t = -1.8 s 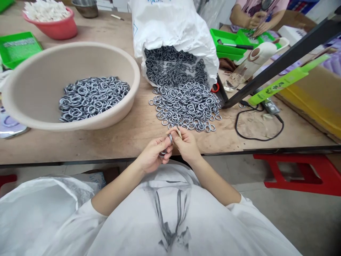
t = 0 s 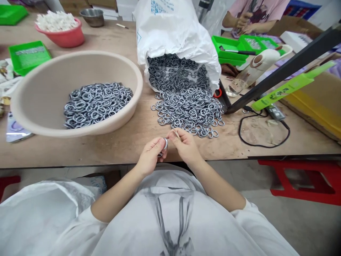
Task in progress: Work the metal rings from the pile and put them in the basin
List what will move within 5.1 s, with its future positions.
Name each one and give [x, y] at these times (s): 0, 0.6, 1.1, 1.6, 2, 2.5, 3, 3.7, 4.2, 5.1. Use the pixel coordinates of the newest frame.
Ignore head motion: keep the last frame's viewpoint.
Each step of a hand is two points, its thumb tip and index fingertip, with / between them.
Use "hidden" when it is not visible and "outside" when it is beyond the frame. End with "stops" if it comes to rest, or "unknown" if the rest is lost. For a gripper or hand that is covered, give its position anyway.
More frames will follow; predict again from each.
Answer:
small blade with white handle: [176, 133] [167, 144] [170, 143] [170, 132] [177, 127] [177, 141] [170, 146] [176, 125] [177, 133] [165, 148]
bunch of metal rings: [164, 146] [160, 148] [161, 153] [155, 149] [155, 148] [165, 147] [163, 149] [156, 148] [159, 148] [160, 153]
left hand: [165, 138]/[164, 150] [164, 140]/[160, 149] [164, 143]/[161, 154] [161, 141]/[164, 142] [163, 137]/[162, 139] [169, 140]/[169, 147] [167, 138]/[165, 147] [160, 139]/[162, 137] [168, 138]/[165, 143] [167, 140]/[164, 149]
right hand: [169, 135]/[167, 139] [161, 148]/[165, 154] [162, 143]/[164, 142] [172, 133]/[173, 133] [170, 128]/[172, 134] [167, 145]/[165, 138] [169, 149]/[170, 153] [174, 126]/[175, 125] [168, 134]/[171, 140] [162, 151]/[168, 156]

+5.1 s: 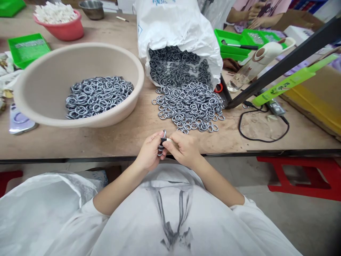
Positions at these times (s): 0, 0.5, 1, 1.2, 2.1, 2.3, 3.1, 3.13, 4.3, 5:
small blade with white handle: [166, 140] [178, 121] [176, 116] [181, 114] [170, 135] [166, 137] [175, 137] [173, 137] [170, 140] [177, 136]
bunch of metal rings: [161, 144] [158, 141] [154, 139] [156, 137] [160, 141] [160, 141] [161, 141] [161, 141] [158, 140] [156, 139]
left hand: [168, 131]/[165, 141] [162, 132]/[162, 138] [160, 127]/[158, 130] [166, 128]/[164, 128] [167, 132]/[164, 138] [166, 132]/[163, 138] [165, 132]/[163, 140] [165, 132]/[163, 140] [162, 132]/[164, 135] [161, 133]/[162, 130]
right hand: [163, 143]/[169, 148] [173, 122]/[177, 121] [175, 117]/[175, 117] [173, 116]/[174, 119] [169, 136]/[169, 142] [166, 139]/[168, 146] [164, 140]/[170, 142] [163, 142]/[170, 145] [162, 144]/[165, 143] [166, 139]/[168, 141]

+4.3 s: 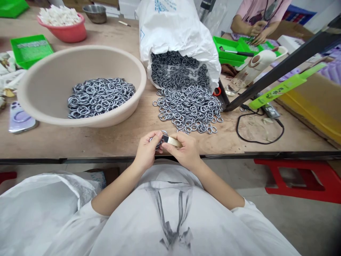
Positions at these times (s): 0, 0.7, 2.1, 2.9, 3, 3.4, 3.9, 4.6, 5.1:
small blade with white handle: [171, 141] [177, 137] [171, 141] [192, 123] [192, 124] [181, 123] [184, 127] [171, 137] [186, 122]
bunch of metal rings: [159, 141] [157, 140] [163, 146] [98, 87] [87, 76] hidden hidden hidden hidden
few metal rings: hidden hidden hidden hidden hidden hidden [176, 134] [169, 132] [167, 138]
left hand: [163, 132]/[165, 136] [162, 133]/[163, 130] [169, 136]/[167, 144] unknown
right hand: [163, 144]/[166, 143] [167, 140]/[169, 142] [170, 142]/[172, 150] [185, 125]/[186, 131] [186, 124]/[188, 129] [179, 125]/[178, 123] [178, 128]/[177, 137] [171, 139]/[176, 147] [178, 123]/[182, 129]

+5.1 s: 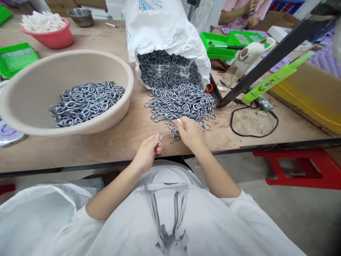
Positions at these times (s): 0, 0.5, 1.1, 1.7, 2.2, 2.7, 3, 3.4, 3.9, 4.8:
small blade with white handle: [179, 122] [172, 126] [167, 137] [174, 127] [169, 133] [172, 132] [162, 140] [160, 140] [158, 116] [172, 124]
left hand: [162, 132]/[159, 144] [161, 131]/[162, 130] [153, 129]/[152, 129] [156, 131]/[156, 134] [160, 131]/[161, 141] [159, 131]/[160, 143] [159, 131]/[158, 143] [159, 131]/[156, 142] unknown
right hand: [171, 123]/[176, 129] [163, 127]/[164, 131] [167, 138]/[165, 135] [164, 128]/[163, 134] [160, 133]/[159, 131] [163, 135]/[163, 137] [161, 143]/[167, 150] [157, 141]/[169, 150] [156, 120]/[157, 115] [163, 122]/[163, 127]

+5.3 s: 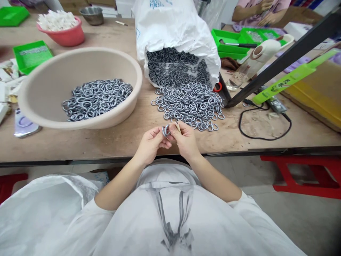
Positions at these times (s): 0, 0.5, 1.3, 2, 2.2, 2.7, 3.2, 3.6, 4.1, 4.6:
small blade with white handle: [177, 127] [171, 132] [167, 136] [174, 135] [175, 134] [169, 133] [171, 141] [178, 132] [181, 133] [184, 134]
few metal rings: [166, 131] [165, 133] [163, 134] [165, 137] [162, 134] [163, 136] [164, 138] [174, 153] hidden hidden
left hand: [169, 130]/[169, 134] [168, 132]/[168, 133] [165, 133]/[159, 134] [168, 136]/[162, 138] [165, 133]/[162, 136] [170, 136]/[165, 141] [171, 137]/[164, 141] [174, 147]/[171, 151] [101, 92]/[107, 81] [170, 116]/[166, 102]
right hand: [170, 124]/[167, 131] [164, 134]/[161, 130] [166, 140]/[168, 143] [167, 138]/[164, 132] [162, 140]/[162, 130] [160, 137]/[160, 134] [169, 145]/[179, 150] [179, 130]/[185, 143] [201, 118]/[196, 131] [177, 136]/[183, 134]

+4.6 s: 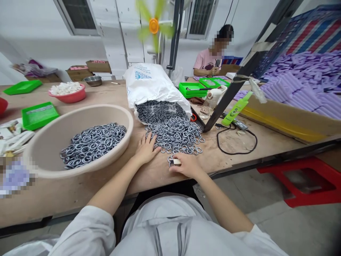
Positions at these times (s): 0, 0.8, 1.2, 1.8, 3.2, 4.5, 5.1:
small blade with white handle: [175, 161] [205, 159] [181, 155] [180, 156] [179, 156] [173, 143] [163, 141]
left hand: [161, 147]/[156, 135] [157, 136]/[150, 125] [153, 133]/[152, 131] [150, 135]/[152, 132] [155, 139]/[152, 142] [166, 147]/[163, 154] [161, 142]/[160, 148]
right hand: [169, 164]/[175, 162] [203, 156]/[209, 140] [175, 155]/[173, 152] [175, 155]/[173, 152] [175, 156]/[173, 154] [166, 142]/[169, 150] [156, 143]/[158, 146]

